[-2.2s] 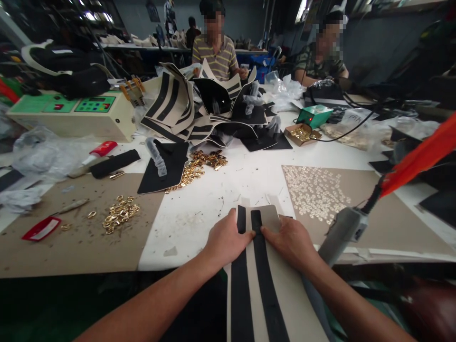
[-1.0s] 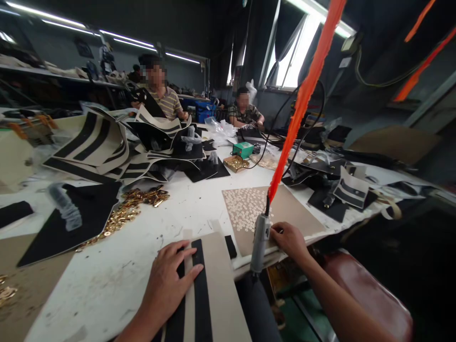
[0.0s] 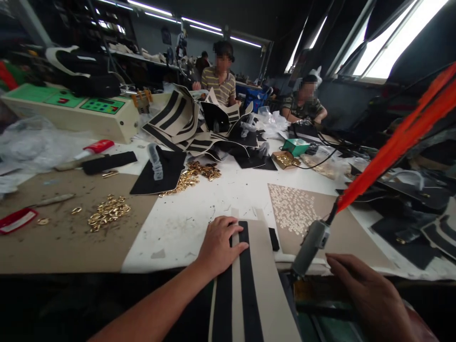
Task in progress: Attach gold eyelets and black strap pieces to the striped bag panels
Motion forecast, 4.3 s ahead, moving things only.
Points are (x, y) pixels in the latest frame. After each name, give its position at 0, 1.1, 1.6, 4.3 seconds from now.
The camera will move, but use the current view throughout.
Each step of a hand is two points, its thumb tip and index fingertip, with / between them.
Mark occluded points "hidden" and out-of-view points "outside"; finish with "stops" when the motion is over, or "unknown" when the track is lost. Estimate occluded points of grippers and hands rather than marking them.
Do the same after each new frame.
grey electric screwdriver: (311, 247) (311, 247) (311, 247) (323, 238)
right hand: (325, 261)/(321, 259) (244, 235)/(246, 240) (274, 244)/(276, 245) (299, 234)/(296, 231)

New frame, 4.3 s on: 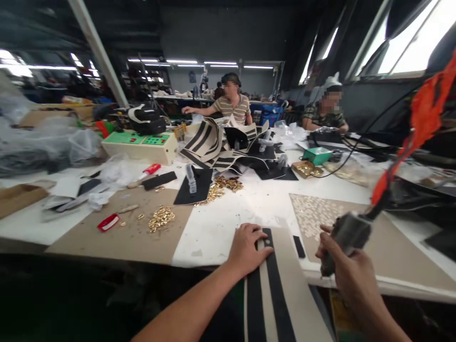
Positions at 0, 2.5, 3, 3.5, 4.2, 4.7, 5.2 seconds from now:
striped bag panel with black back and wrapped strap: (276, 293) hidden hidden (195, 260) (230, 237) stops
grey electric screwdriver: (346, 239) hidden hidden (400, 278) stops
gold eyelet: hidden hidden hidden (224, 211) (248, 227) (266, 239) (267, 239)
right hand: (322, 236)/(320, 235) (174, 224)/(173, 222) (175, 225)/(177, 223) (226, 213)/(224, 214) (271, 243)/(270, 248) (270, 243)/(267, 244) (269, 242)/(267, 244)

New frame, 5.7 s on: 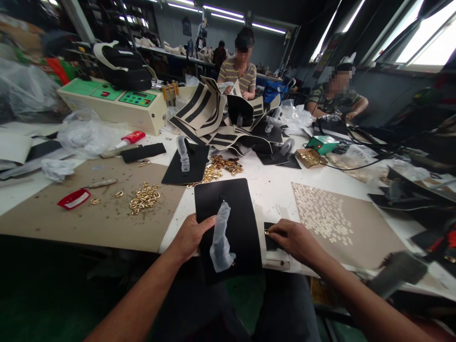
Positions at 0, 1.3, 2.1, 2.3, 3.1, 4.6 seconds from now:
striped bag panel with black back and wrapped strap: (228, 231) (226, 264) (286, 325) outside (276, 293) (280, 259)
gold eyelet: (267, 231) (268, 230) (292, 262) (292, 262) hidden hidden
left hand: (219, 217)/(222, 214) (218, 257)/(220, 234) outside/(308, 316) outside (277, 245)/(272, 240) (270, 236)/(276, 228)
right hand: (271, 233)/(267, 235) (274, 237)/(265, 234) outside/(280, 282) outside/(289, 331) (284, 245)/(281, 246) (280, 233)/(277, 240)

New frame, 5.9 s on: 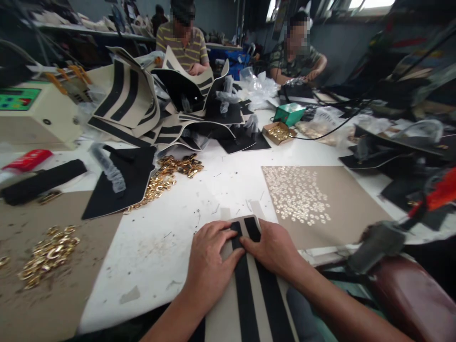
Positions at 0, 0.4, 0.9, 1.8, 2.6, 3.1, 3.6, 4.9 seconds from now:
striped bag panel with black back and wrapped strap: (251, 290) (251, 282) (249, 301) (250, 317) (248, 319) (249, 321) (249, 317) (249, 303)
grey electric screwdriver: (375, 247) (375, 247) (375, 247) (375, 247) (375, 247) (374, 250) (356, 231) (277, 206)
small metal backing washer: hidden hidden hidden (245, 248) (235, 246) (237, 246) stops
right hand: (246, 237)/(247, 231) (316, 227)/(312, 223) (314, 248)/(306, 245) (251, 247)/(249, 253) (239, 241)/(239, 246) (376, 267)/(389, 258) (344, 239)/(327, 223) (226, 231)/(238, 237)

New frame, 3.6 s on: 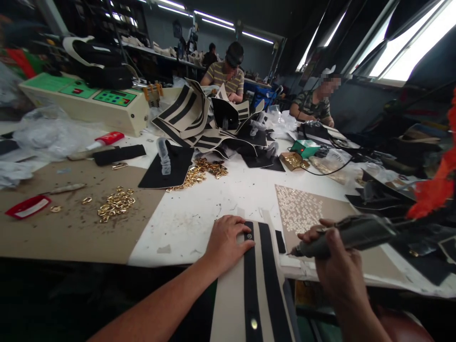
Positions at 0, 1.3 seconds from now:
striped bag panel with black back and wrapped strap: (251, 290) (253, 277)
grey electric screwdriver: (346, 237) (287, 206)
right hand: (333, 230)/(324, 225) (251, 212)/(258, 219)

